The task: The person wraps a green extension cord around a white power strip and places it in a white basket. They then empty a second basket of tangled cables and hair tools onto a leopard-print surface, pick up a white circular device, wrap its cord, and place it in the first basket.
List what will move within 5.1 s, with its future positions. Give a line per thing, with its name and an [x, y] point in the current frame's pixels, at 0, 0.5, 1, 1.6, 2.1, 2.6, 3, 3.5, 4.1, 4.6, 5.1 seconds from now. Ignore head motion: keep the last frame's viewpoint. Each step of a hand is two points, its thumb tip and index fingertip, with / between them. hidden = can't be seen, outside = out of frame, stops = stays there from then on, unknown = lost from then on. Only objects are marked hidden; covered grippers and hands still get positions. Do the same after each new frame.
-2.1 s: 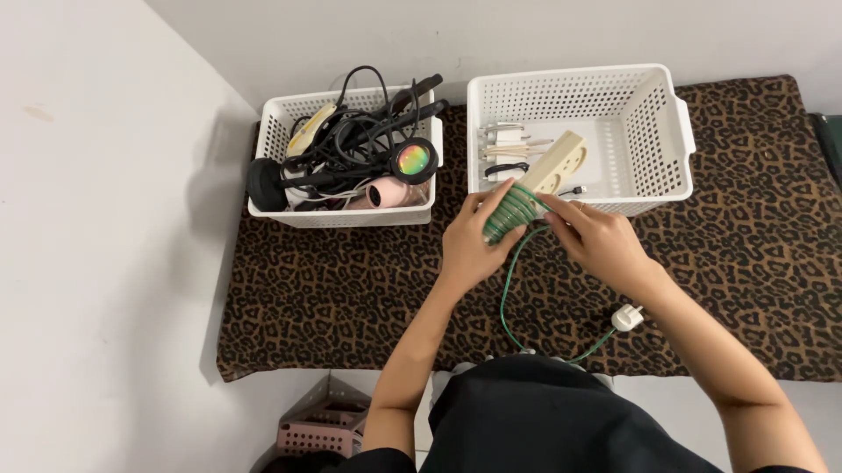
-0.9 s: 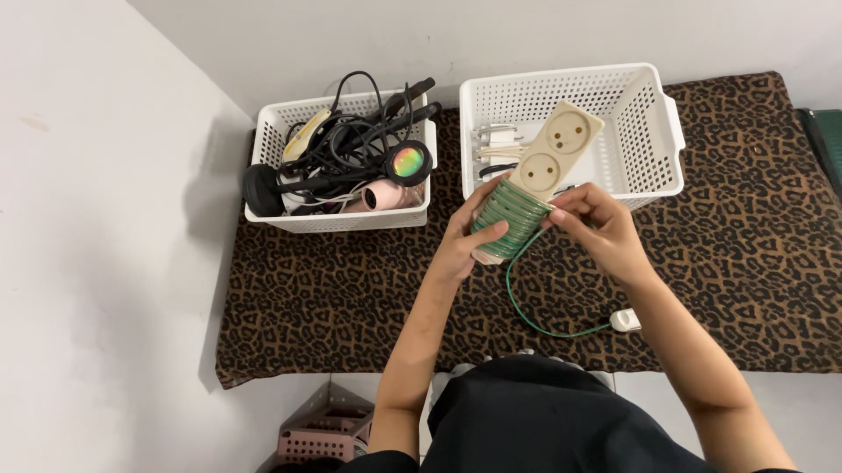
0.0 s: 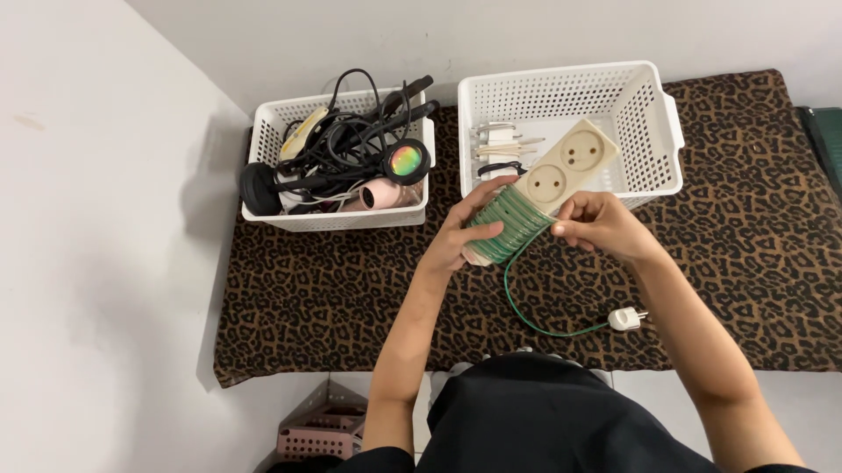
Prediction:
white power strip with green cord: [537, 194] [539, 271] [529, 229] [521, 187] [525, 191] [513, 179] [537, 232] [520, 203] [506, 158] [508, 174] [493, 174]
left hand: [504, 229]/[514, 179] [501, 285]/[541, 251] [513, 260]/[526, 210] [515, 232]/[485, 176] [506, 237]/[490, 177] [481, 220]/[491, 171] [490, 255]/[524, 199] [496, 234]/[513, 176] [496, 193]/[479, 136] [490, 216]/[475, 145] [475, 215]/[472, 153]
right hand: [556, 227]/[562, 231] [561, 228]/[563, 233] [544, 215]/[541, 203] [544, 214]/[539, 204] [554, 211]/[549, 196] [559, 194]/[551, 192] [552, 208]/[555, 215] [532, 174]/[533, 168] [542, 166]/[522, 145] [550, 160]/[541, 158] [540, 193]/[532, 211]

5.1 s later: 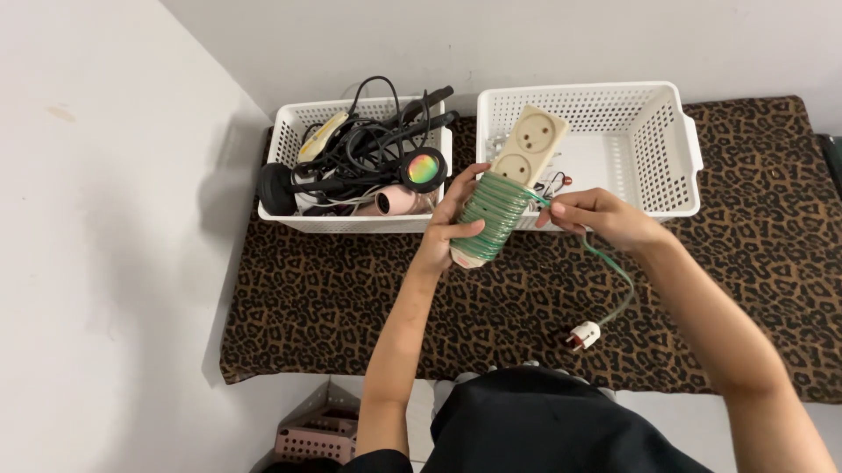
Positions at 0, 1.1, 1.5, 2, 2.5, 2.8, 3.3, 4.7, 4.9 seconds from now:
white power strip with green cord: [507, 187] [549, 293] [532, 253] [537, 243] [537, 223] [516, 193] [528, 205] [544, 319] [537, 294]
left hand: [487, 226]/[487, 165] [501, 303]/[560, 268] [494, 282]/[531, 239] [516, 273]/[535, 212] [518, 258]/[529, 206] [495, 243]/[503, 188] [514, 248]/[509, 182] [488, 326]/[563, 305] [488, 307]/[556, 282]
right hand: [552, 208]/[543, 225] [560, 249]/[568, 259] [552, 222]/[542, 213] [565, 230]/[549, 212] [553, 231]/[542, 206] [565, 239]/[565, 236] [575, 225]/[579, 215] [560, 295]/[568, 296] [552, 274]/[552, 265]

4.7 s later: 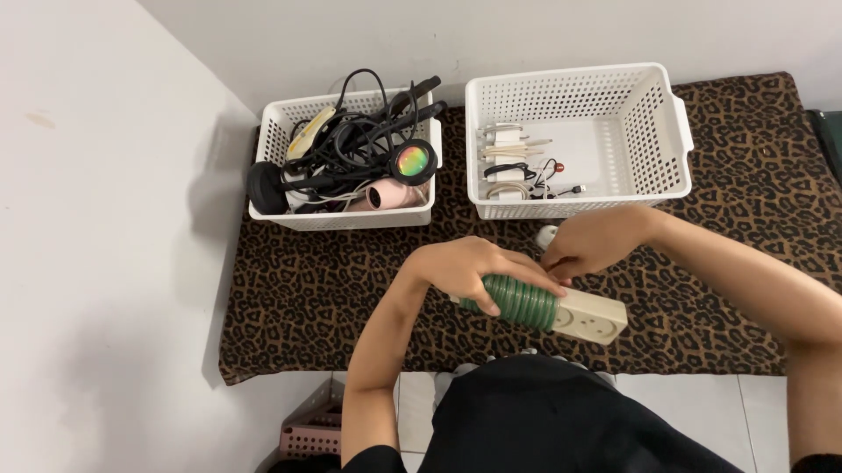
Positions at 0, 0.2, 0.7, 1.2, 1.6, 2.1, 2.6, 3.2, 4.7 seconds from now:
white power strip with green cord: [541, 307] [533, 283] [524, 261] [526, 240] [536, 197] [542, 188] [540, 189] [540, 186] [533, 216]
left hand: [485, 317]/[559, 292] [485, 298]/[551, 269] [491, 275]/[544, 246] [487, 258]/[534, 231] [492, 237]/[546, 201] [495, 226]/[554, 199] [502, 225]/[556, 204] [506, 220]/[544, 198] [511, 260]/[517, 183]
right hand: [556, 282]/[564, 284] [547, 262]/[547, 252] [555, 226]/[570, 222] [564, 212]/[578, 215] [570, 213]/[569, 218] [584, 218]/[599, 221] [590, 223]/[601, 209] [575, 221]/[584, 214] [583, 218]/[584, 210]

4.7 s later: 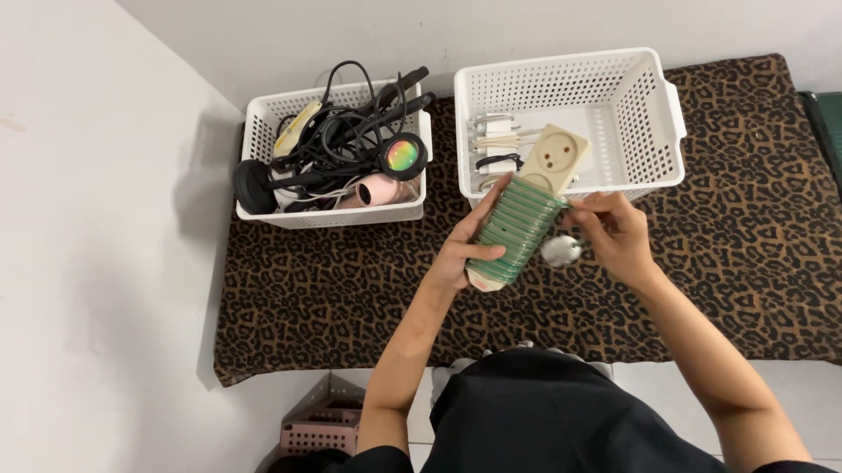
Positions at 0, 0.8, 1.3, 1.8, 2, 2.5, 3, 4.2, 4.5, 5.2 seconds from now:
white power strip with green cord: [525, 210] [528, 213] [518, 185] [513, 169] [497, 178] [512, 216] [508, 207] [489, 182] [529, 150] [516, 149]
left hand: [503, 255]/[508, 177] [497, 251]/[518, 180] [454, 180]/[476, 175] [465, 189]/[471, 153] [445, 171]/[466, 151] [508, 191]/[525, 180] [515, 195]/[513, 171] [451, 179]/[454, 156] [415, 160]/[432, 125] [413, 148]/[428, 110]
right hand: [576, 211]/[577, 203] [572, 222]/[560, 210] [562, 193]/[548, 185] [550, 190]/[540, 184] [533, 212]/[530, 206] [553, 233]/[541, 226] [559, 208]/[563, 201] [533, 208]/[568, 154] [579, 183]/[622, 123] [588, 179]/[615, 125]

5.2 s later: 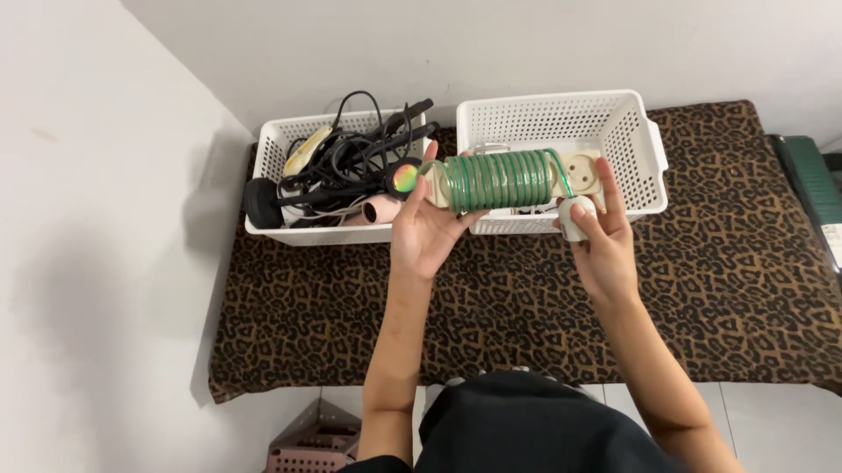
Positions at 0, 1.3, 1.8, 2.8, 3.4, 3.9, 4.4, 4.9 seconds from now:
white power strip with green cord: [512, 180] [570, 149] [562, 141] [385, 306] stops
white basket with chargers: [559, 162] [559, 162] [559, 162] [559, 162] [565, 157] [566, 163] [571, 181] [555, 248]
left hand: [419, 177]/[433, 144] [536, 149]/[531, 138] [528, 134]/[521, 122] [510, 134]/[502, 116] [471, 192]/[452, 172] [470, 188]/[460, 175] [472, 205]/[463, 195] [452, 266]/[446, 252]
right hand: [577, 209]/[601, 161] [596, 146]/[617, 136] [587, 134]/[616, 131] [591, 161]/[614, 161] [667, 171]/[699, 148] [661, 178]/[673, 172] [668, 195]/[679, 191] [659, 274]/[671, 268]

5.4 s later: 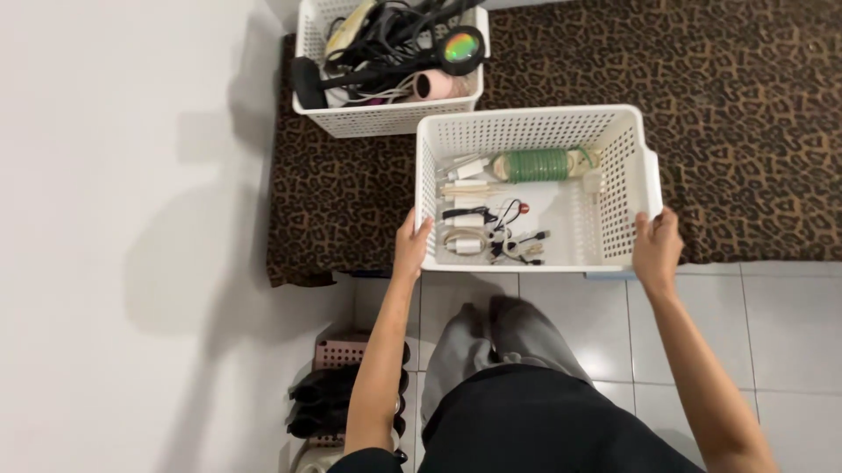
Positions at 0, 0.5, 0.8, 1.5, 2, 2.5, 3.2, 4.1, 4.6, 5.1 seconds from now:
white basket with chargers: [534, 192] [452, 211] [416, 210] [352, 177] [352, 177] [352, 177] [352, 177] [352, 177] [336, 189] [346, 154]
white basket with tangled cables and hair tools: [389, 62] [389, 62] [389, 62] [389, 62] [416, 63] [494, 53] [609, 61] [616, 47] stops
left hand: [430, 219]/[428, 207] [365, 232]/[364, 220] [340, 228]/[342, 217] [292, 83]/[286, 82] [314, 70]/[313, 51] [401, 62]/[397, 37] [515, 66]/[504, 42] [293, 147]/[272, 138] [293, 199]/[287, 176] [299, 177]/[296, 144]
right hand: [642, 214]/[654, 209] [553, 229]/[568, 223] [519, 231]/[537, 227] [507, 72]/[518, 76] [484, 23]/[486, 31] [595, 3]/[588, 15] [755, 21]/[730, 36] [464, 140]/[467, 112] [440, 152]/[452, 132] [455, 133]/[461, 121]

